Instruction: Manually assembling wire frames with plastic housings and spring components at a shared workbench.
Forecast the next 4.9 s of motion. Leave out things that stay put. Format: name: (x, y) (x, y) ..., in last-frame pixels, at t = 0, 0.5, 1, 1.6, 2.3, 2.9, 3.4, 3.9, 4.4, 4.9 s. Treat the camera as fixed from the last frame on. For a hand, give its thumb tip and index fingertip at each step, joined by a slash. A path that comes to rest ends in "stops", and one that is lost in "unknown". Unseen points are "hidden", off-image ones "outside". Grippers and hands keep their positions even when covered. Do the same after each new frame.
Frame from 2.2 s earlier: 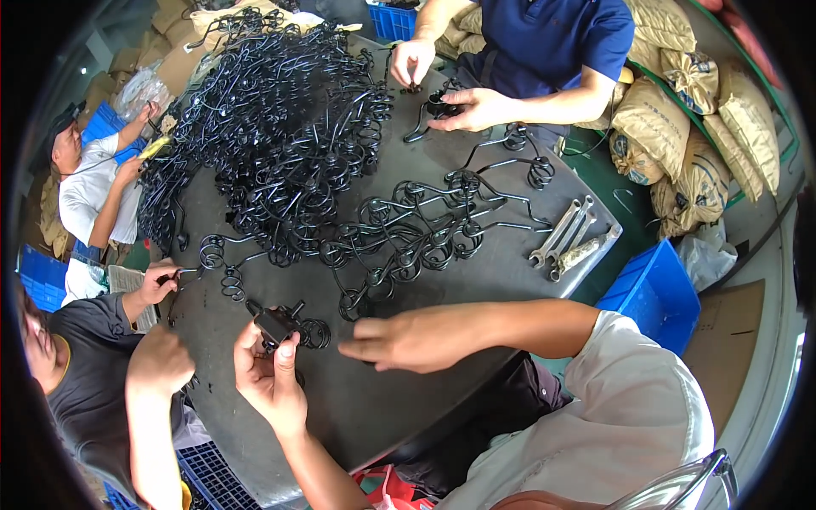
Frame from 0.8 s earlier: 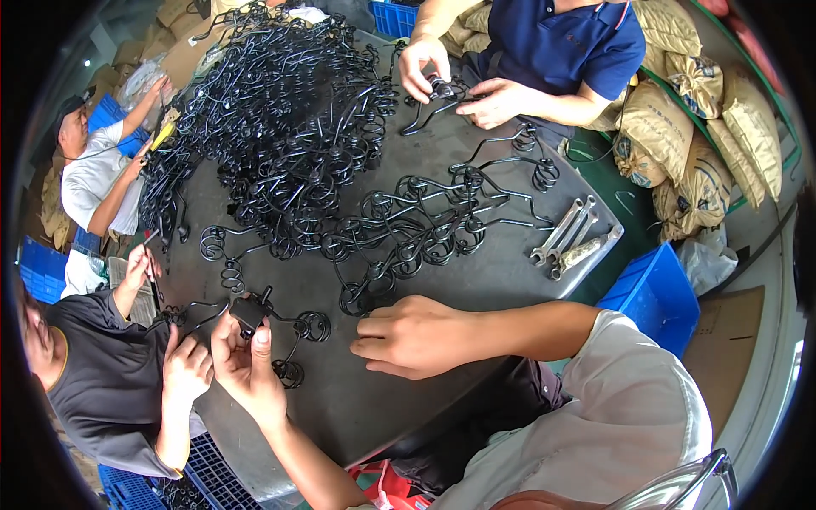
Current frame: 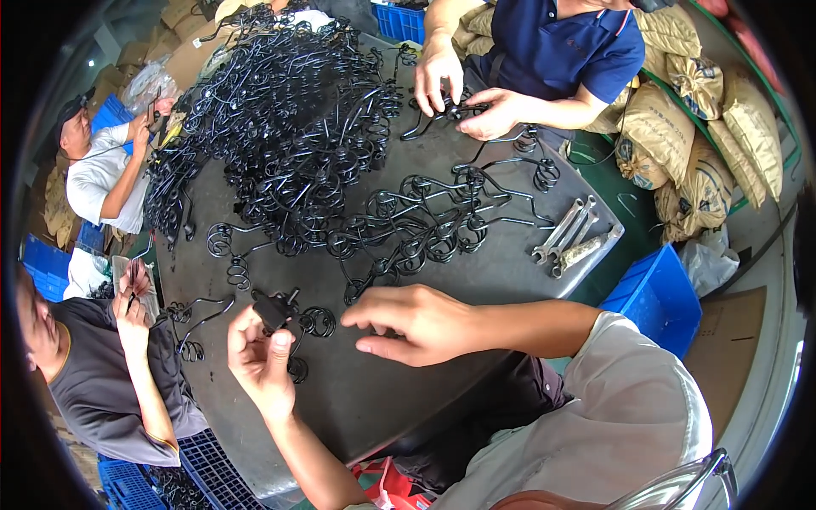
black wire frame with two coil springs: (302, 334) (302, 334) (294, 331) (320, 358) (327, 349) (332, 356) (335, 357) (343, 355) (334, 356) (332, 357)
black clamp housing with bolt: (274, 311) (315, 312) (360, 313) (330, 322) (311, 305) (310, 311) (321, 306) (322, 312) (331, 298) (318, 306)
left hand: (282, 333)/(260, 305) (368, 346)/(340, 311) (266, 317)/(265, 333) (338, 358)/(296, 311) (308, 347)/(278, 322) (314, 340)/(295, 316) (316, 336)/(292, 307) (305, 329)/(297, 308) (302, 334)/(291, 317) (290, 334)/(277, 324)
right hand: (367, 346)/(359, 323) (364, 340)/(344, 310) (373, 314)/(353, 297) (329, 323)/(326, 313) (316, 294)/(316, 296) (312, 302)/(306, 299) (324, 333)/(308, 308) (317, 330)/(318, 311) (333, 321)/(329, 307) (335, 333)/(310, 308)

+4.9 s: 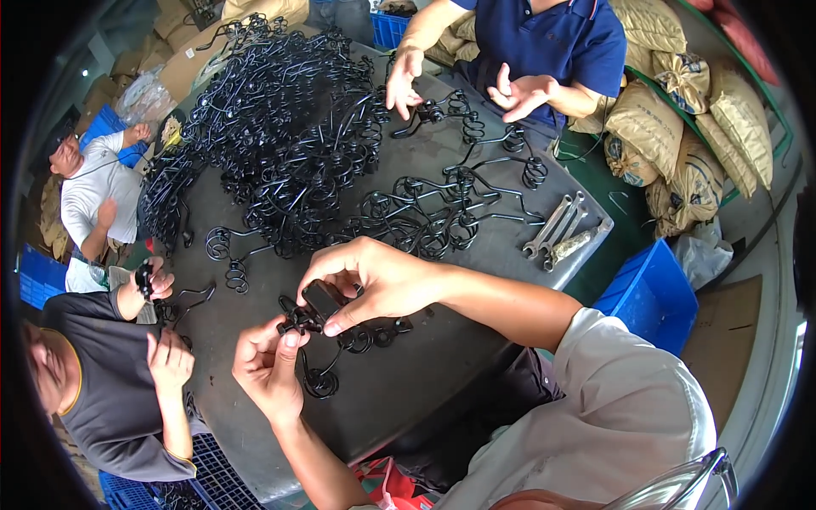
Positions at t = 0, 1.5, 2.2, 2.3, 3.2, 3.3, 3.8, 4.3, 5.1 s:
black wire frame with two coil springs: (331, 354) (328, 353) (324, 358) (322, 359) (330, 351) (326, 356) (323, 380) (321, 374) (322, 367)
black clamp housing with bolt: (316, 303) (292, 298) (281, 313) (276, 316) (283, 308) (283, 316) (283, 354) stops
left hand: (290, 332)/(276, 323) (287, 329)/(269, 313) (277, 344)/(256, 322) (279, 348)/(256, 320) (297, 342)/(263, 326) (293, 349)/(264, 336) (282, 384)/(261, 358) (280, 391)/(257, 364) (287, 369)/(260, 343)
right hand: (333, 329)/(308, 305) (323, 304)/(300, 277) (317, 313)/(312, 298) (312, 311)/(308, 298) (313, 300)/(309, 300) (313, 304)/(307, 306) (303, 343)/(295, 348) (299, 346)/(292, 352) (290, 318)/(288, 321)

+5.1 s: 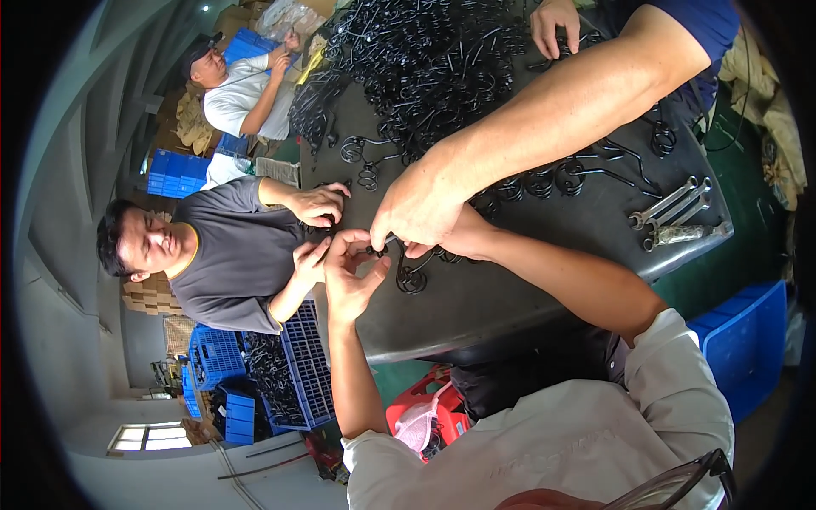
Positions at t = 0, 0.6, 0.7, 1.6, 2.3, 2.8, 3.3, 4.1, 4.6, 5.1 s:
black clamp housing with bolt: (380, 247) hidden hidden hidden (410, 235) stops
left hand: (387, 261)/(370, 236) (400, 265)/(382, 241) (402, 265)/(384, 242) (412, 243)/(407, 231) (414, 250)/(399, 236) (413, 245)/(400, 232) (408, 245)/(402, 234) (407, 254)/(397, 237) (411, 259)/(401, 239) (419, 242)/(407, 222)
right hand: (398, 220)/(396, 222) (403, 232)/(402, 229) (403, 235)/(404, 234) (433, 247)/(427, 235) (429, 229)/(422, 218) (434, 229)/(428, 218) (437, 224)/(434, 220) (435, 230)/(434, 228) stops

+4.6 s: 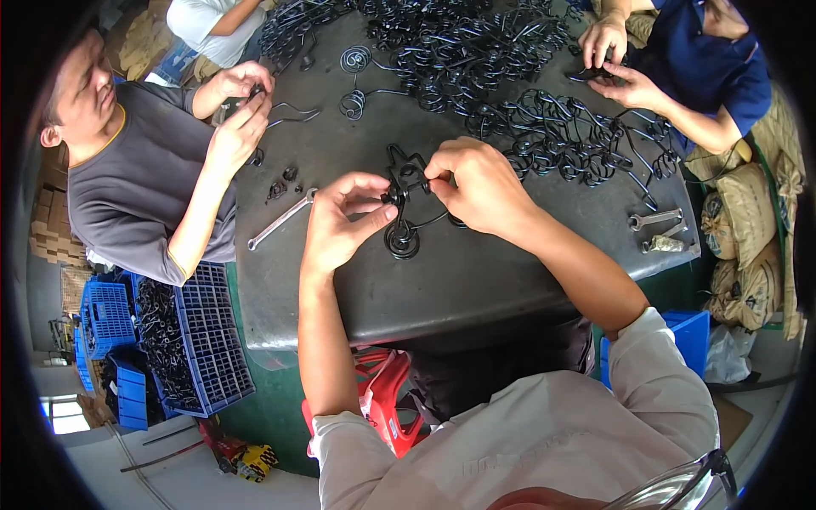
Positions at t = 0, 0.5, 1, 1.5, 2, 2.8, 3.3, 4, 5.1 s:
left hand: (396, 213)/(387, 185) (414, 194)/(404, 165) (413, 197)/(401, 164) (416, 192)/(402, 168) (416, 195)/(404, 166) (375, 193)/(374, 181) (387, 198)/(382, 186) (392, 195)/(387, 175) (399, 193)/(390, 177)
right hand: (440, 181)/(440, 177) (442, 182)/(442, 177) (478, 182)/(474, 173) (458, 220)/(467, 194) (434, 193)/(434, 163) (430, 181)/(435, 173) (434, 181)/(438, 173) (441, 174)/(443, 166) (435, 180)/(436, 171)

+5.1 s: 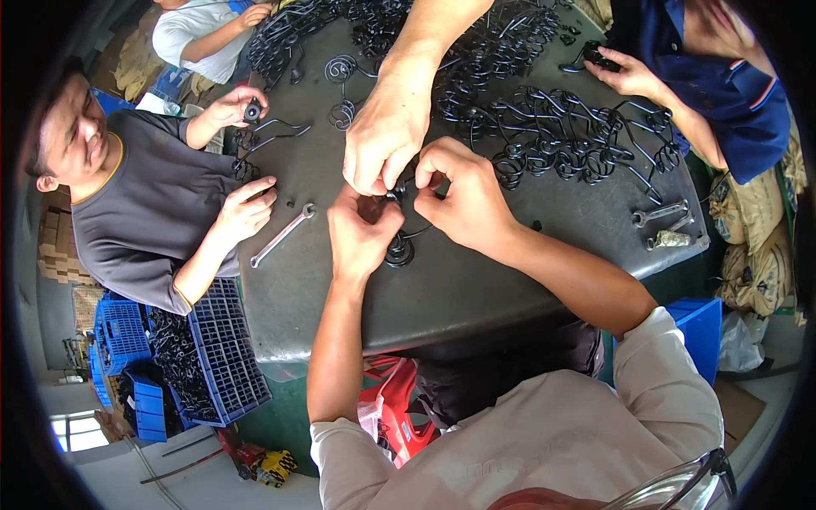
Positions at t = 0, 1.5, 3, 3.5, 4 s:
black wire frame with two coil springs: (408, 237) (421, 224) stops
black clamp housing with bolt: (400, 187) (401, 178) (409, 168) (411, 173) (409, 177)
right hand: (427, 190)/(426, 181) (396, 188)/(402, 162) (406, 189)/(401, 169) (409, 195)/(399, 173) (410, 197)/(395, 174)

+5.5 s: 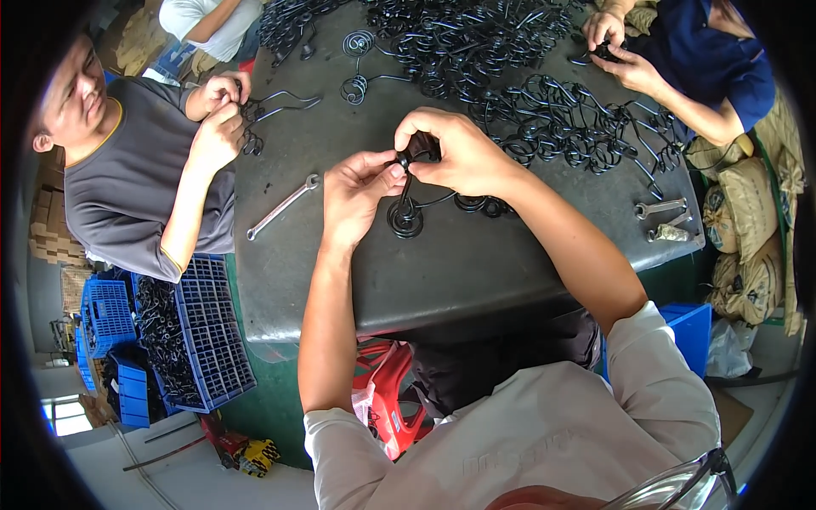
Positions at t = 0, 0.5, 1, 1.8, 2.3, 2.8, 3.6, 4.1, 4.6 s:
black wire frame with two coil springs: (428, 199) (427, 199) (427, 199) (435, 195) (442, 187) (439, 184) (439, 188) (429, 195) (428, 199)
black round clamp washer: hidden hidden hidden (498, 206) (514, 204) (517, 188) (461, 142) (477, 147) (557, 108)
left hand: (397, 167)/(396, 152) (404, 171)/(398, 153) (406, 163)/(397, 148) (411, 163)/(404, 150) (410, 160)/(404, 147) (411, 162)/(405, 148) (414, 173)/(408, 154) (401, 179)/(395, 161) (400, 182)/(393, 164)
right hand: (417, 167)/(408, 148) (417, 168)/(407, 148) (413, 164)/(404, 139) (454, 150)/(448, 145) (526, 214)/(522, 195) (523, 201)/(518, 180) (470, 151)/(457, 129) (488, 160)/(479, 125) (566, 122)/(561, 81)

